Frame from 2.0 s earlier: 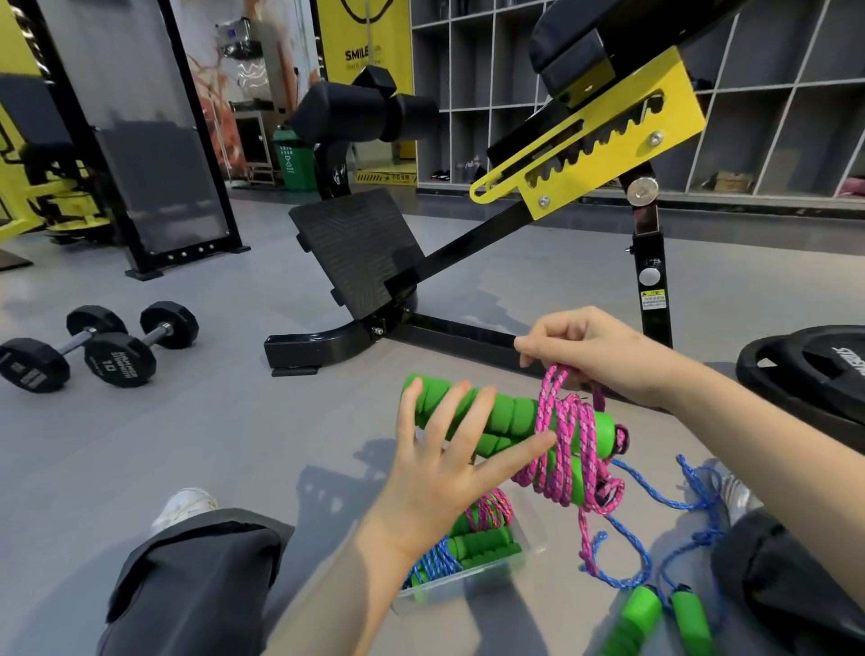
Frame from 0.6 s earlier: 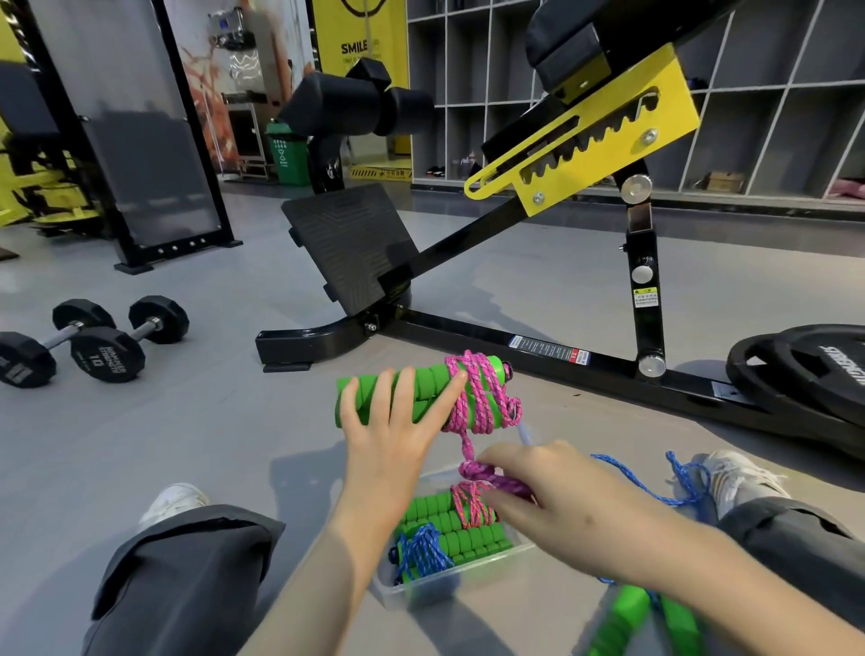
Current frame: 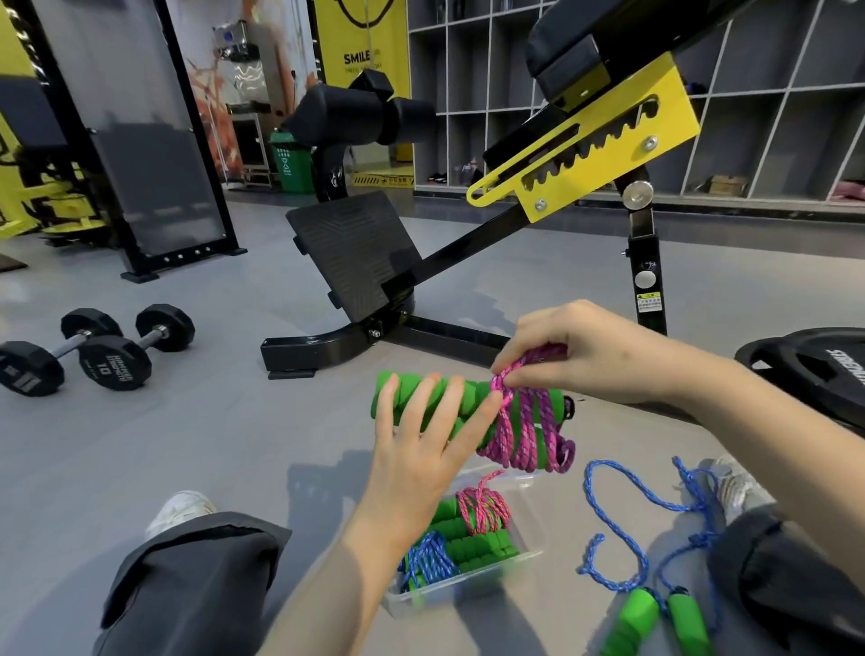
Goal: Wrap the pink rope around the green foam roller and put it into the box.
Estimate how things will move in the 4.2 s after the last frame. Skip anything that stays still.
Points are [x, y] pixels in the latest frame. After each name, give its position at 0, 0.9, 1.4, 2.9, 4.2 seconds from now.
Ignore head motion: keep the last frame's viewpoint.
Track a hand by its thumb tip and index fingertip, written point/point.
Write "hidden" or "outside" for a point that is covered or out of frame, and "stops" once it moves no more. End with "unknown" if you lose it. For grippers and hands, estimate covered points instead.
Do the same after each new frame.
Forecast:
pink jump rope with green foam handles: [480, 419] [523, 429] [526, 414] [492, 401] [475, 400]
left hand: [437, 410]/[483, 381] [464, 416]/[526, 390] [471, 403]/[517, 380] [441, 435]/[484, 370] [451, 419]/[479, 368]
right hand: [499, 376]/[487, 374] [517, 358]/[532, 363] [524, 378]/[523, 392] [529, 389]/[544, 371] [548, 411]/[528, 399]

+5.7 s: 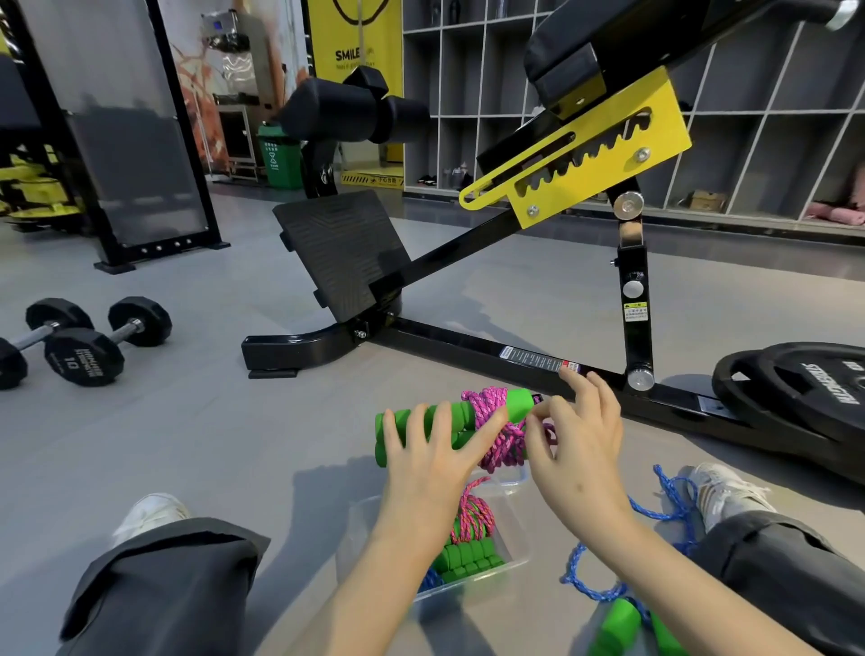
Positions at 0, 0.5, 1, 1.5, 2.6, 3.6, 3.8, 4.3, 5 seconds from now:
pink jump rope with green foam handles: [462, 427] [450, 468] [449, 527] [457, 540] [452, 553] [455, 552] [452, 552] [458, 548] [455, 545]
left hand: [420, 486]/[489, 404] [407, 531]/[470, 445] [408, 626]/[447, 537] [412, 639]/[450, 574] [455, 642]/[448, 553] [459, 568]/[435, 552] [459, 577]/[438, 555] [455, 588]/[433, 558] [447, 555]/[425, 553]
right hand: [532, 420]/[530, 427] [514, 511]/[489, 467] [497, 549]/[483, 525] [499, 560]/[495, 524] [495, 579]/[498, 542] [479, 619]/[481, 517] [486, 621]/[487, 532] [477, 621]/[492, 538] [480, 639]/[496, 543]

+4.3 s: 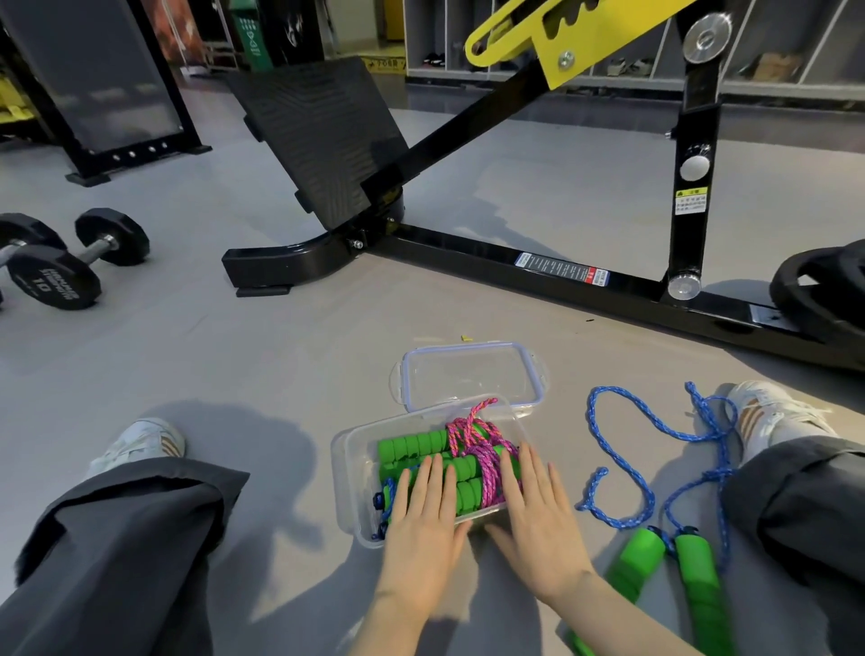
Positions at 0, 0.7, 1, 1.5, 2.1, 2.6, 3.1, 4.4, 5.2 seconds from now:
pink jump rope with green foam handles: [462, 482] [459, 481] [458, 482] [458, 482] [500, 473] [500, 464] [507, 464] [482, 471] [485, 472]
clear plastic box: [435, 472] [439, 473] [436, 475] [431, 492] [475, 496] [478, 500] [509, 504] [498, 502] [498, 502]
left hand: [460, 521]/[436, 487] [450, 490]/[428, 483] [386, 502]/[370, 513] [400, 553]/[396, 532] [450, 596]/[417, 593] [403, 577]/[427, 506] [485, 573]/[467, 533] [484, 525]/[470, 485] [448, 472]/[448, 479]
right hand: [484, 550]/[501, 467] [487, 569]/[507, 472] [447, 608]/[433, 512] [464, 570]/[476, 546] [507, 523]/[505, 453] [488, 496]/[491, 441] [553, 497]/[500, 448] [450, 446]/[442, 443] [447, 450]/[446, 450]

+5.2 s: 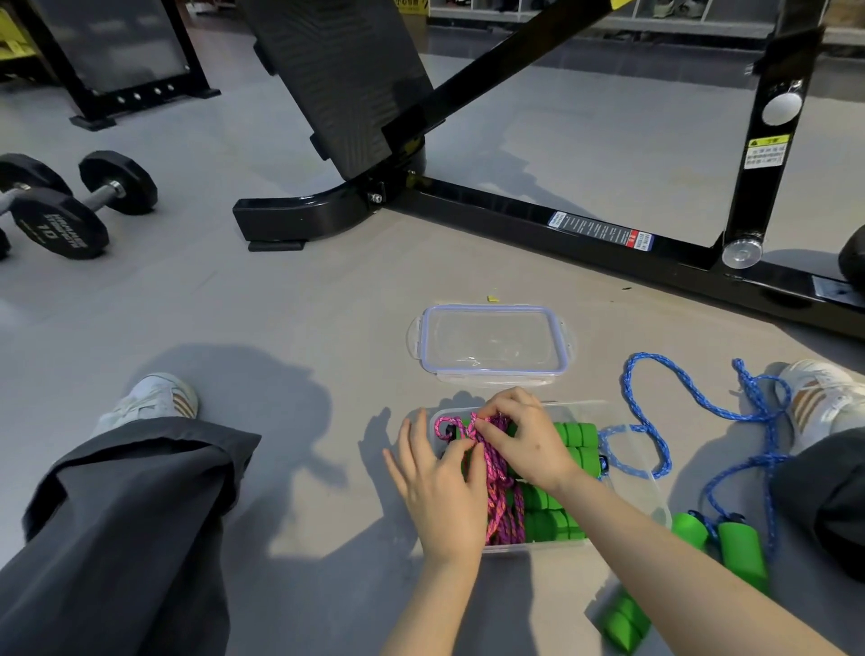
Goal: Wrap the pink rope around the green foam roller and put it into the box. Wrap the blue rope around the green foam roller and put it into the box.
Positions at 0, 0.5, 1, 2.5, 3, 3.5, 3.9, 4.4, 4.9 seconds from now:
pink jump rope with green foam handles: [516, 446] [515, 446] [516, 446] [517, 450] [527, 451] [536, 447] [519, 466] stops
blue jump rope with green foam handles: [705, 557] [705, 557] [705, 557] [705, 557] [705, 557] [705, 557] [705, 557] [705, 557] [684, 572]
clear plastic box: [532, 480] [532, 480] [532, 480] [532, 480] [542, 476] [538, 474] [534, 476] [482, 468] [482, 467]
left hand: [477, 445]/[475, 451] [470, 449]/[466, 457] [472, 450]/[468, 441] [456, 455]/[450, 447] [502, 462]/[501, 430] [532, 464]/[510, 441] [566, 521]/[525, 485] [558, 528]/[533, 479] outside/[646, 643]
right hand: [475, 422]/[474, 421] [471, 423]/[475, 426] [469, 431]/[471, 426] [474, 454]/[470, 443] [550, 468]/[537, 409] [550, 469]/[551, 412] [588, 477]/[608, 438] [620, 514]/[602, 439] [707, 611]/[681, 572]

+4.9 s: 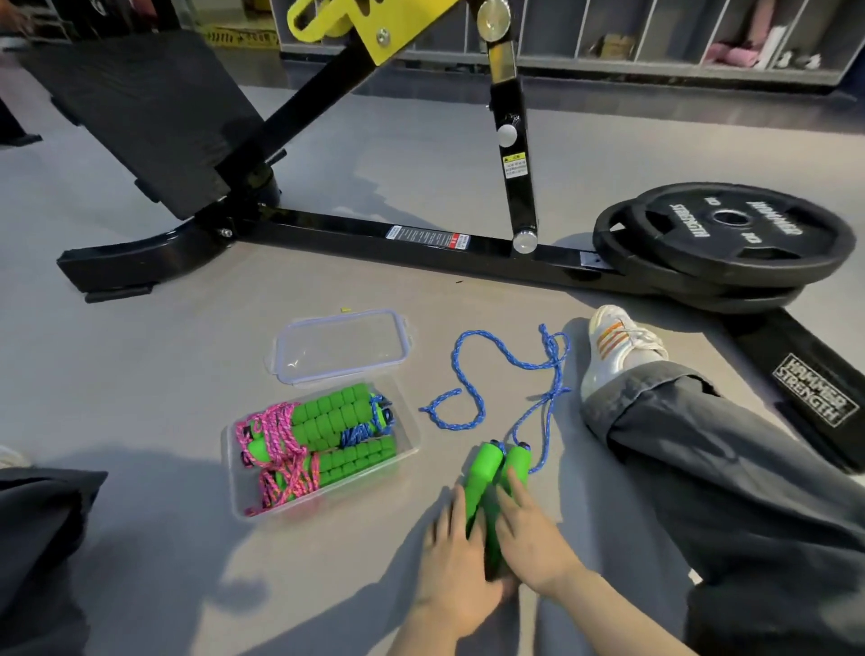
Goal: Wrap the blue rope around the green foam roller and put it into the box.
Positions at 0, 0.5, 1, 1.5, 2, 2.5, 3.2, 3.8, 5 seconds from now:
blue jump rope with green foam handles: [495, 490] [420, 531] [407, 537] [404, 538] [383, 451] [291, 392] [156, 341] [124, 255] [35, 319]
left hand: [507, 593]/[476, 555] [395, 593]/[398, 543] [401, 562]/[385, 514] [381, 631]/[390, 494] [319, 533]/[381, 433] [213, 445]/[288, 365] [61, 393]/[138, 315] outside/[70, 209] outside/[6, 293]
right hand: [496, 509]/[486, 489] [467, 562]/[442, 486] [432, 550]/[414, 490] [445, 556]/[413, 489] [422, 488]/[392, 415] [349, 421]/[372, 319] [458, 230]/[457, 244] [361, 71]/[377, 105] [421, 252]/[424, 265]

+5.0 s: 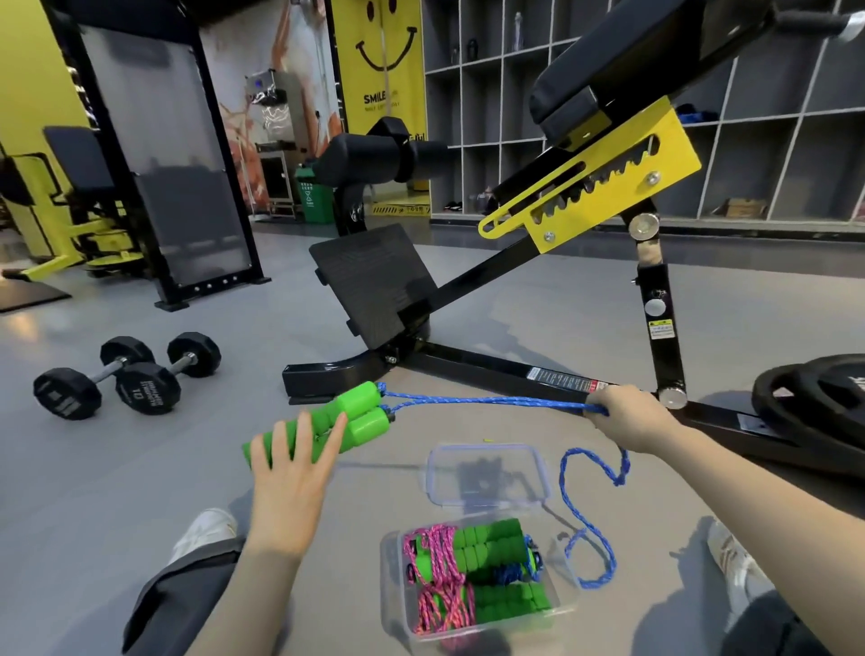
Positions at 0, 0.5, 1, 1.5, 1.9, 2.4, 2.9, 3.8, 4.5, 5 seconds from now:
blue jump rope with green foam handles: [324, 427] [311, 424] [295, 428] [264, 441] [239, 453] [259, 436] [397, 409] [408, 426] [501, 465] [508, 458]
left hand: [294, 467]/[326, 411] [283, 477]/[305, 410] [273, 466]/[291, 412] [254, 477]/[266, 428] [245, 483]/[232, 427] [267, 473]/[248, 415] [352, 463]/[391, 393] [367, 464]/[417, 408] [482, 463]/[517, 454] [467, 449]/[520, 443]
right hand: [595, 410]/[596, 421] [612, 413]/[600, 394] [574, 443]/[580, 450] [550, 441]/[562, 444] [586, 430]/[613, 470] [595, 501]/[603, 505] [495, 464]/[525, 401] [482, 478]/[492, 483] [530, 409]/[525, 412] [548, 411]/[541, 415]

